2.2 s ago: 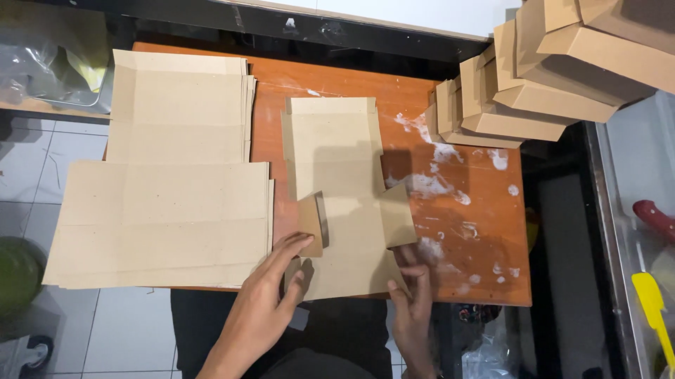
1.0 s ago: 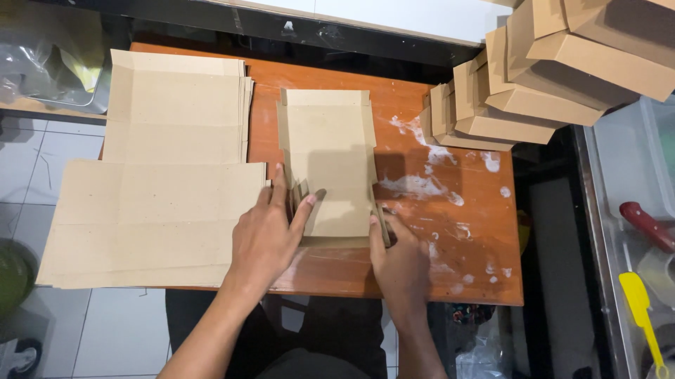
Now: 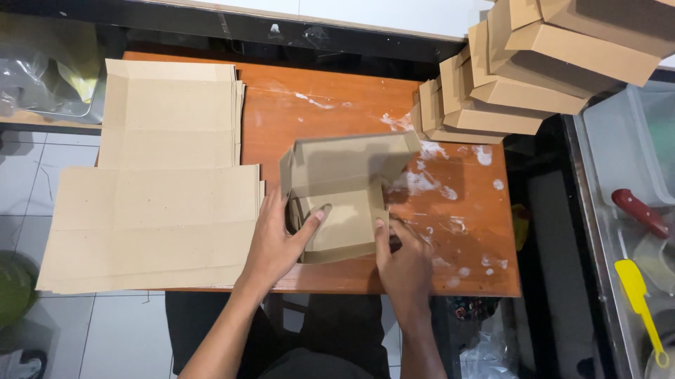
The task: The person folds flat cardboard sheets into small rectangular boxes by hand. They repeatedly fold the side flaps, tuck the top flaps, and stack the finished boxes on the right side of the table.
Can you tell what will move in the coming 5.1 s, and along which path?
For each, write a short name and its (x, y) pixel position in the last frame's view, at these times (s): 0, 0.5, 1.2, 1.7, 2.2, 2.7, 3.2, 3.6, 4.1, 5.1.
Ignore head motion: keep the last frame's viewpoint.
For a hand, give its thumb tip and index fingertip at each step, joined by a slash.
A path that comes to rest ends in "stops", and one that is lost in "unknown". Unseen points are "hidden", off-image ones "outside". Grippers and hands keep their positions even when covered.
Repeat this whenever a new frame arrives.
brown cardboard sheet folded into a box: (340, 198) (341, 201) (344, 217) (347, 223) (339, 225) (339, 225) (339, 211) (344, 212) (350, 219) (351, 237)
left hand: (319, 215)/(293, 168) (320, 211)/(307, 184) (309, 222)/(312, 196) (292, 254)/(287, 215) (290, 265)/(284, 219) (302, 266)/(292, 211) (294, 245)/(299, 212) (296, 244)/(300, 212) (305, 251)/(309, 219) (334, 283)/(322, 247)
right hand: (382, 223)/(378, 228) (368, 213)/(406, 169) (397, 228)/(388, 191) (393, 219)/(390, 196) (380, 221)/(386, 195) (377, 276)/(389, 203) (379, 241)/(385, 211) (382, 246)/(393, 213) (384, 253)/(393, 223) (404, 260)/(400, 225)

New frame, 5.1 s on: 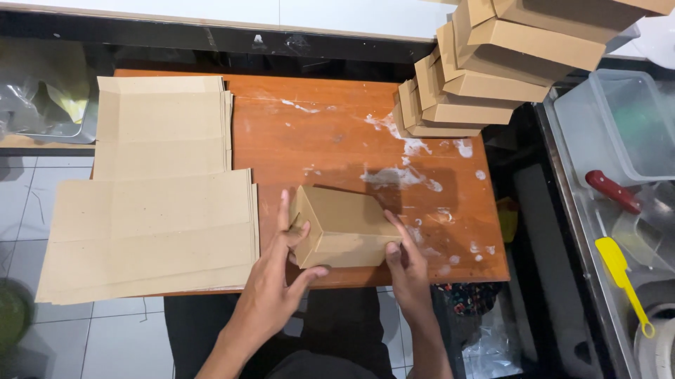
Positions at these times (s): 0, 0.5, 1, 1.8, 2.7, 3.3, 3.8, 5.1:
brown cardboard sheet folded into a box: (340, 226) (341, 232) outside hidden hidden hidden hidden hidden
brown cardboard sheet folded into a box: (156, 189) (156, 189) (156, 189) (156, 189) (168, 191) (170, 191) (286, 219) (339, 195)
left hand: (326, 269)/(312, 235) (318, 277)/(312, 214) (294, 265)/(291, 221) (226, 263)/(225, 241) (63, 253)/(38, 247) (66, 240)/(55, 247) (201, 250)/(199, 258) (301, 297)/(311, 275)
right hand: (391, 244)/(386, 214) (365, 268)/(380, 222) (611, 126)/outside outside (361, 224)/(362, 201) (371, 220)/(368, 202) (359, 237)/(358, 215) (346, 281)/(345, 268)

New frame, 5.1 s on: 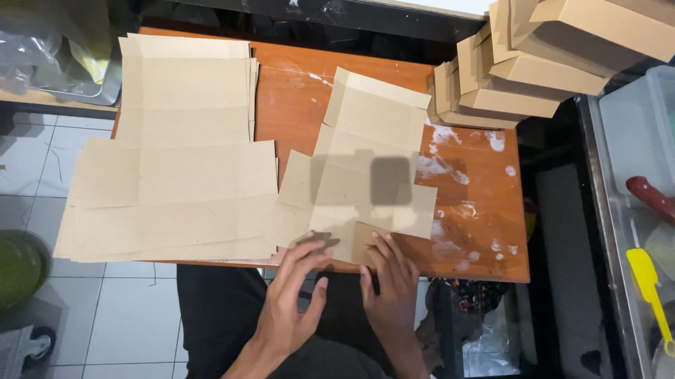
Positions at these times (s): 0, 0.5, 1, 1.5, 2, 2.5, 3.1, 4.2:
brown cardboard sheet folded into a box: (364, 177) (359, 179) (362, 179) (358, 177) (364, 178) (365, 168) (368, 145) (355, 162)
left hand: (321, 277)/(333, 256) (317, 276)/(310, 251) (290, 229)/(283, 196) (348, 271)/(343, 220) (296, 251)/(283, 194) (307, 219)/(303, 178) (320, 159)/(306, 137) (322, 200)/(294, 125)
right hand: (364, 265)/(364, 252) (355, 276)/(361, 259) (435, 251)/(447, 219) (365, 266)/(381, 227) (425, 253)/(457, 237) (422, 236)/(418, 220) (420, 194)/(415, 188) (407, 211)/(403, 200)

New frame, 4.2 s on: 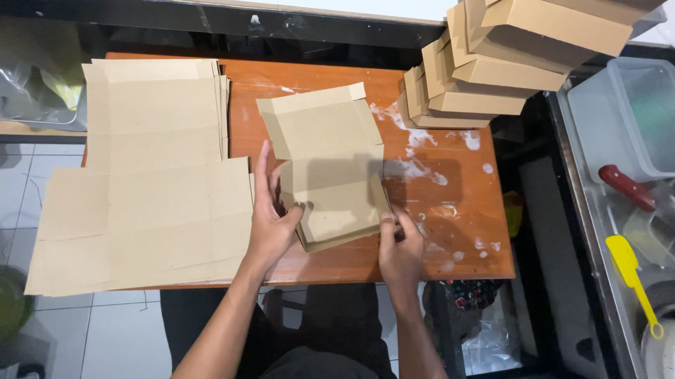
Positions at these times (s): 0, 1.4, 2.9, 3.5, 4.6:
brown cardboard sheet folded into a box: (330, 174) (346, 204) (349, 226) (352, 212) (353, 206)
left hand: (298, 215)/(263, 143) (281, 194)/(303, 174) (312, 260)/(299, 209) (293, 220)/(298, 184) (339, 245)/(326, 193)
right hand: (385, 218)/(381, 207) (395, 196)/(403, 172) (393, 240)/(396, 199) (394, 234)/(401, 199) (399, 250)/(403, 205)

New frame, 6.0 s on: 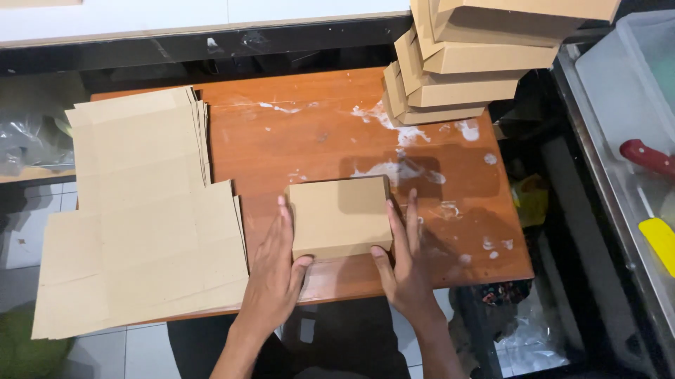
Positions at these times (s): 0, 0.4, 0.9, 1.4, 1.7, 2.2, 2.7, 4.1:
brown cardboard sheet folded into a box: (339, 218) (314, 159) (300, 123) (281, 127) (268, 130) (289, 124) (277, 128) (286, 126)
left hand: (310, 256)/(284, 206) (283, 187)/(267, 136) (273, 161)/(282, 116) (221, 125)/(242, 92) (201, 116)/(221, 81) (254, 143)/(237, 92) (240, 136)/(240, 97) (257, 152)/(237, 110)
right hand: (373, 246)/(389, 201) (337, 187)/(354, 140) (331, 140)/(331, 102) (317, 117)/(312, 92) (305, 118)/(300, 95) (328, 112)/(322, 87) (302, 143)/(324, 81) (314, 141)/(321, 93)

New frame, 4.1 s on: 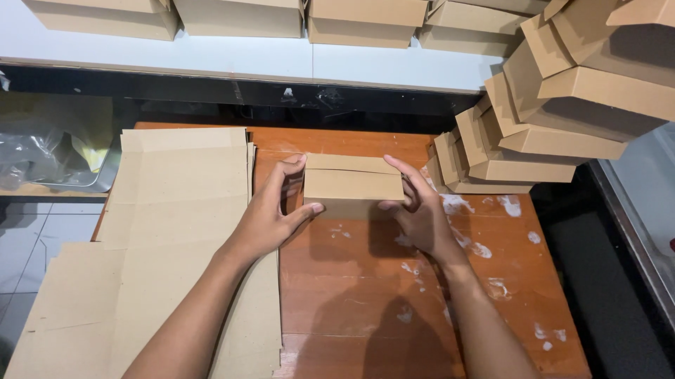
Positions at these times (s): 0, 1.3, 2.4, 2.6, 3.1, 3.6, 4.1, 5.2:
brown cardboard sheet folded into a box: (353, 185) (346, 194) (336, 200) (330, 202) (329, 202) (324, 202) (320, 203) (328, 198)
left hand: (322, 208)/(308, 164) (324, 216)/(323, 160) (319, 207)/(318, 188) (300, 193)/(306, 187) (317, 209)/(312, 197) (335, 222)/(334, 204) (325, 220)/(328, 206) (328, 237)/(336, 199)
right hand: (377, 204)/(390, 157) (365, 216)/(376, 165) (348, 243)/(354, 203) (341, 246)/(354, 208) (344, 255)/(362, 210) (371, 230)/(355, 215) (369, 234)/(355, 216) (346, 228)/(351, 203)

